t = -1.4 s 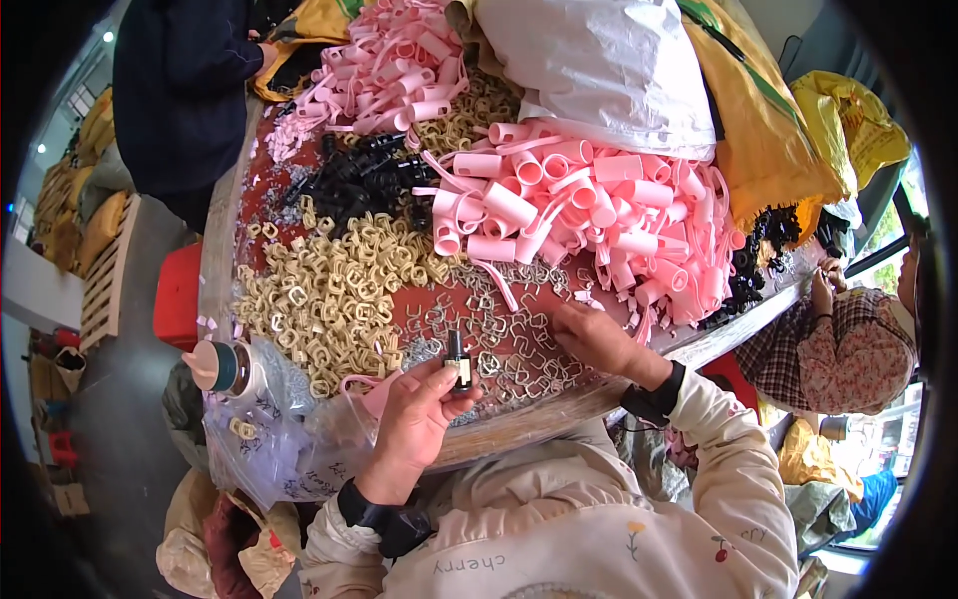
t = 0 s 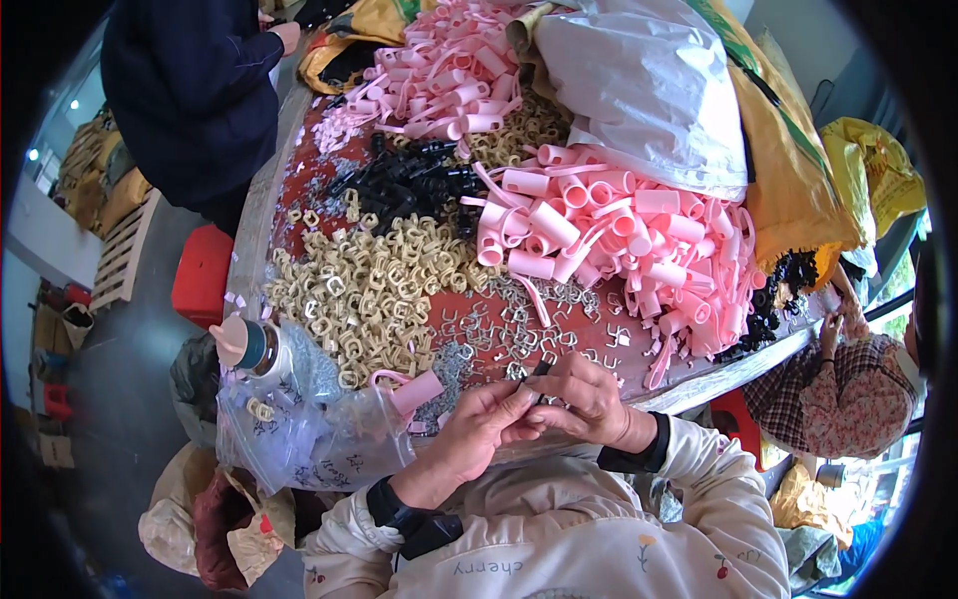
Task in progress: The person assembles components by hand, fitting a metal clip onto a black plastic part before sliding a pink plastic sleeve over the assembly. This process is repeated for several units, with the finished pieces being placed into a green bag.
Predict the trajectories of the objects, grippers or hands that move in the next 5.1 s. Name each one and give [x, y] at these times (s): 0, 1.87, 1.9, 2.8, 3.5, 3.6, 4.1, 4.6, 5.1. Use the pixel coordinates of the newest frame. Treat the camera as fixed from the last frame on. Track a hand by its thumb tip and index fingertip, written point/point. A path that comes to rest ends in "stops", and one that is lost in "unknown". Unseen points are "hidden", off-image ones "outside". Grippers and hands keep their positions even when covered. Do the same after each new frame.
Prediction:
pink plastic sleeve: [416, 392] [523, 392] [523, 393] [558, 424] [619, 478] [624, 483] [645, 501] [632, 508] [680, 478]
left hand: [518, 389]/[535, 388] [511, 392]/[510, 373] [513, 392]/[512, 372] [551, 412]/[551, 374] [484, 334]/[487, 319] [476, 332]/[480, 319] [497, 333]/[494, 323] [552, 355]/[537, 349] [577, 350]/[554, 340]
right hand: [537, 412]/[536, 385] [532, 364]/[531, 365] [533, 362]/[532, 364] [556, 456]/[542, 394] [678, 482]/[687, 474] [669, 491]/[685, 482] [620, 514]/[628, 510] [606, 511]/[615, 505] [660, 489]/[680, 484]

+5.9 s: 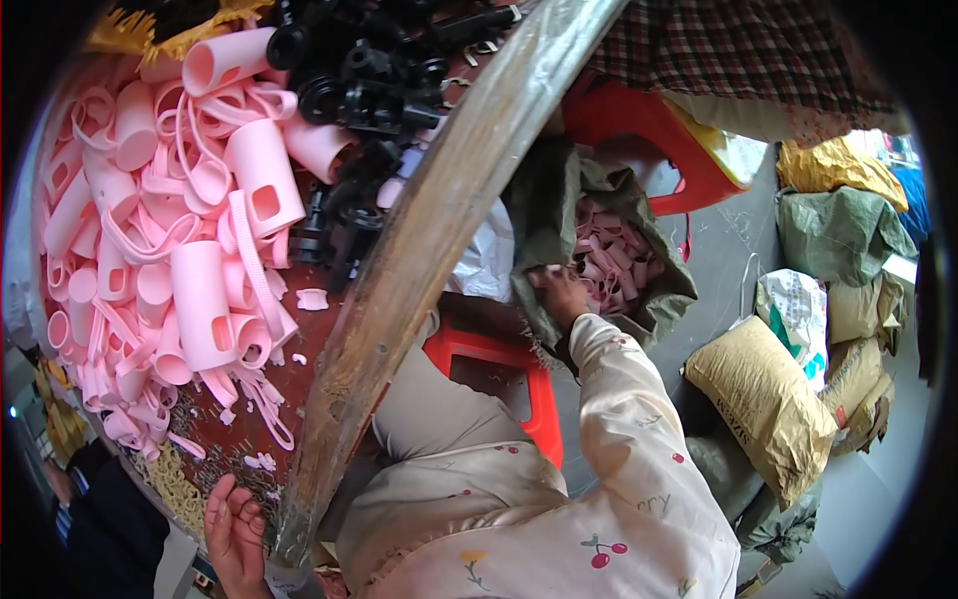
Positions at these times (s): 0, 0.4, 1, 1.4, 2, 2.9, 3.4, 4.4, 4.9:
pink plastic sleeve: [540, 276] [585, 282] hidden hidden hidden hidden hidden hidden hidden
green woven bag: [599, 252] [599, 252] [590, 268] [584, 263] [563, 266] [549, 308] stops
handful of black plastic parts: hidden hidden hidden hidden hidden hidden hidden outside [118, 367]
left hand: [219, 505]/[223, 477] [215, 497]/[219, 470] [222, 509]/[226, 478] [227, 513]/[229, 487] [206, 532]/[202, 510] outside outside unknown
right hand: [546, 288]/[545, 267] [570, 290]/[581, 274] [480, 352]/[489, 343] [506, 329]/[525, 329] [497, 307]/[499, 300] unknown

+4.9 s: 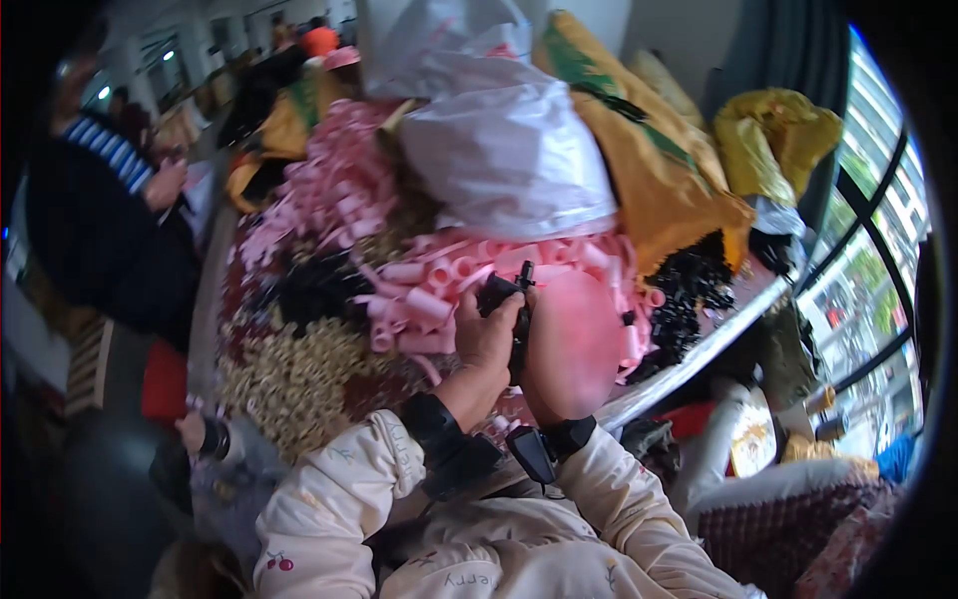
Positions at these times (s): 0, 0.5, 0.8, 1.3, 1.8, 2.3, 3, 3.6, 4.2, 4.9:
handful of black plastic parts: [509, 307] [325, 368] [348, 397] [348, 397] hidden hidden hidden hidden hidden hidden
handful of black plastic parts: hidden hidden hidden hidden hidden [673, 302] [671, 285] [673, 293] [679, 311] [360, 342]
left hand: [514, 295]/[493, 288] [313, 354]/[314, 353] [299, 341]/[303, 346] [368, 329]/[366, 326] [681, 346]/[654, 362] [669, 287]/[665, 308] [656, 246]/[667, 266] [655, 275]/[670, 291] [664, 286]/[674, 296] [325, 319]/[357, 315]
right hand: [532, 292]/[519, 289] [335, 346]/[338, 341] [326, 339]/[335, 322] [559, 345]/[550, 328] [685, 318]/[704, 305] [684, 276]/[704, 269] [671, 258]/[680, 247] [671, 279]/[674, 279] [672, 296]/[673, 296] [344, 323]/[356, 308]

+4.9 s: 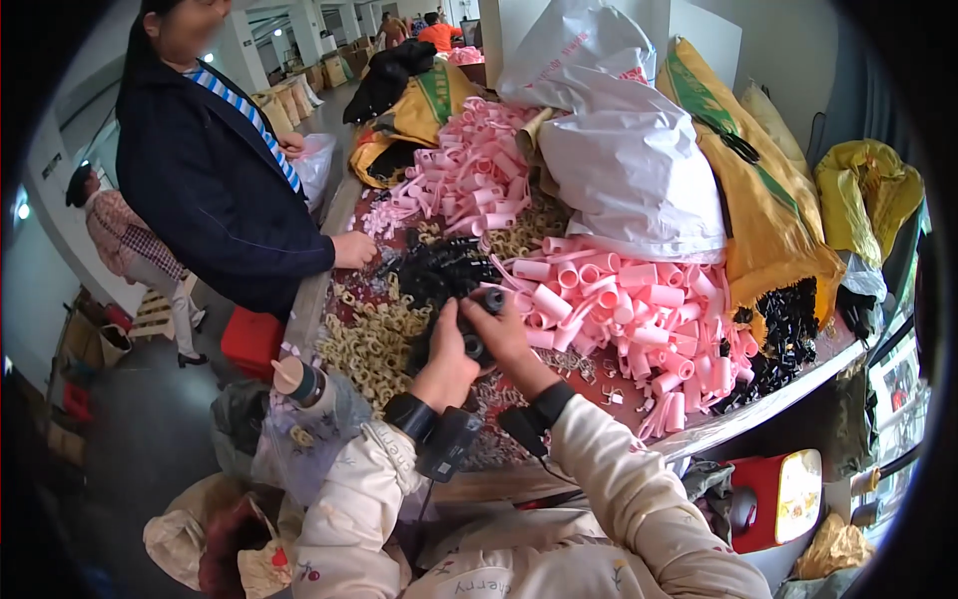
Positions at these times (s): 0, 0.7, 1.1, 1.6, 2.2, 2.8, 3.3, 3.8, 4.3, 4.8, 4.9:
handful of black plastic parts: [476, 322] [468, 340] hidden hidden hidden hidden hidden hidden hidden hidden hidden
handful of black plastic parts: hidden hidden hidden [755, 330] [749, 320] [759, 322] [772, 345] [573, 310] [443, 329] [435, 333] [435, 333]
black plastic part: hidden hidden hidden hidden hidden hidden hidden hidden hidden [478, 307] [491, 331]
left hand: [445, 296]/[475, 298] [398, 308]/[408, 326] [671, 349]/[674, 358] [763, 299]/[742, 318] [749, 291]/[748, 307] [765, 292]/[754, 295] [778, 314]/[761, 313] [555, 276]/[550, 277] [417, 300]/[417, 305] [391, 322]/[395, 316] [402, 353]/[403, 336]
right hand: [462, 303]/[474, 292] [505, 331]/[509, 309] [743, 359]/[736, 351] [763, 303]/[773, 296] [757, 308]/[766, 308] [770, 309]/[766, 311] [788, 334]/[783, 333] [587, 284]/[580, 282] [460, 314]/[459, 302] [478, 321]/[471, 304] [487, 347]/[481, 326]

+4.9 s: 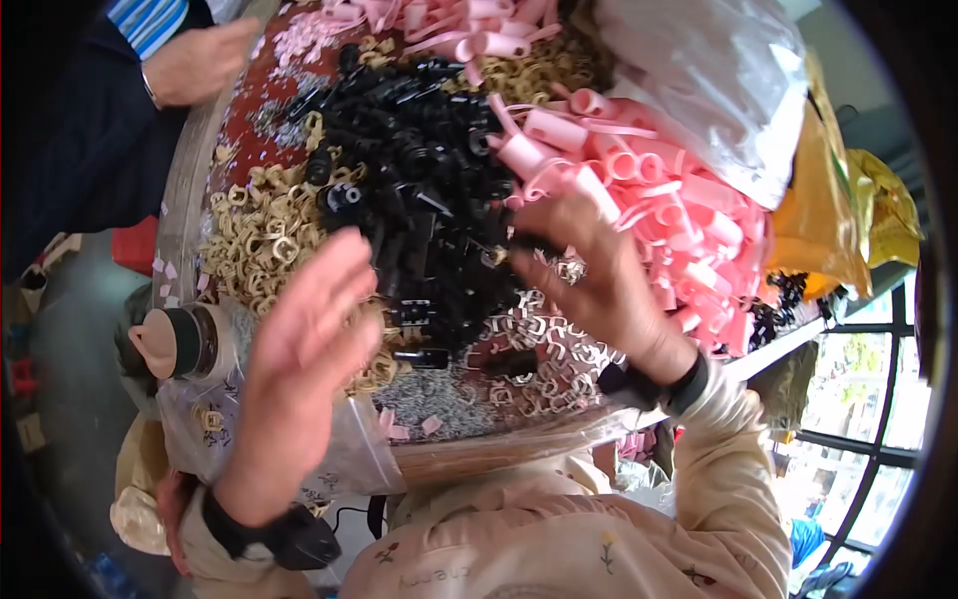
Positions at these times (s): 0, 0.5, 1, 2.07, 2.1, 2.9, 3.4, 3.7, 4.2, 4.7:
black plastic part: [531, 244] [471, 425] [454, 435] [489, 426] [495, 425] [508, 410] [531, 393] [504, 392] [583, 379] [523, 335]
left hand: [369, 320]/[358, 247] [447, 420]/[453, 391] [440, 447]/[441, 416] [517, 423]/[506, 413] [520, 421]/[511, 411] [531, 407]/[526, 396] [520, 409]/[538, 382] [493, 400]/[503, 374] [561, 377]/[573, 358] [511, 341]/[529, 330]
right hand: [519, 271]/[513, 233] [497, 438]/[481, 406] [555, 312]/[551, 296] [531, 410]/[528, 423] [535, 407]/[531, 421] [550, 397]/[544, 402] [593, 397]/[596, 393] [765, 310]/[760, 311] [682, 360]/[680, 365] [672, 367]/[670, 369]

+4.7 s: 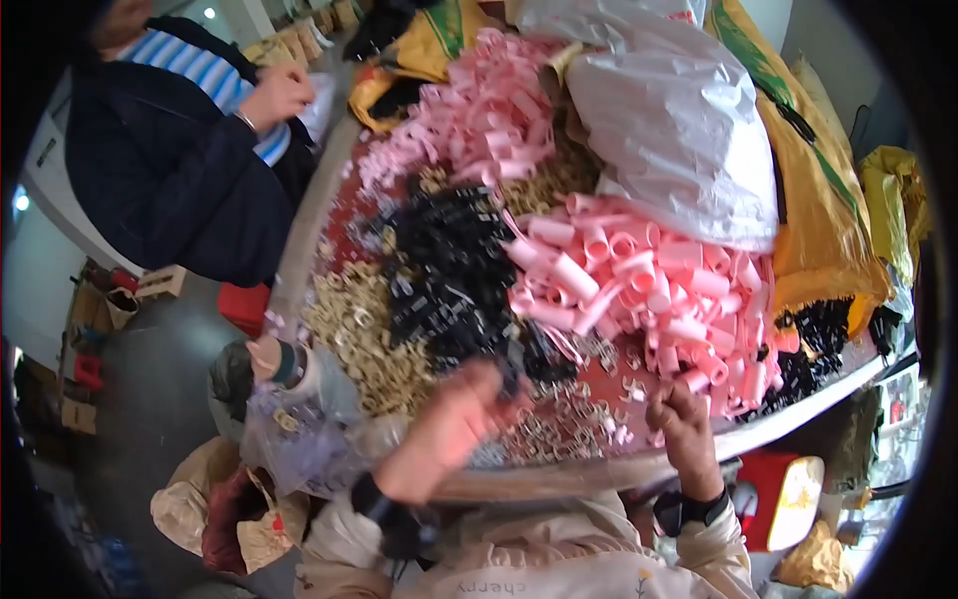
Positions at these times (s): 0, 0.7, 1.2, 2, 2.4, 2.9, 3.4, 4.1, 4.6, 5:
black plastic part: [507, 374] [557, 453] [550, 459] [537, 409] [553, 408] [551, 411] [537, 418] [553, 439] [535, 435] [450, 429]
metal clip: hidden hidden hidden hidden hidden [569, 410] [561, 428] [561, 446] hidden hidden
left hand: [497, 376]/[514, 373] [540, 456]/[559, 440] [543, 469]/[557, 453] [525, 415]/[533, 413] [538, 414]/[547, 411] [535, 424]/[547, 407] [522, 429]/[536, 414] [539, 452]/[552, 436] [525, 450]/[538, 437] [441, 445]/[454, 434]
right hand: [655, 412]/[656, 416] [567, 471]/[571, 462] [559, 477]/[557, 467] [613, 380]/[615, 364] [594, 391]/[597, 379] [571, 411]/[569, 420] [569, 431]/[571, 434] [565, 458]/[568, 451] [553, 458]/[546, 453] [477, 457]/[471, 433]

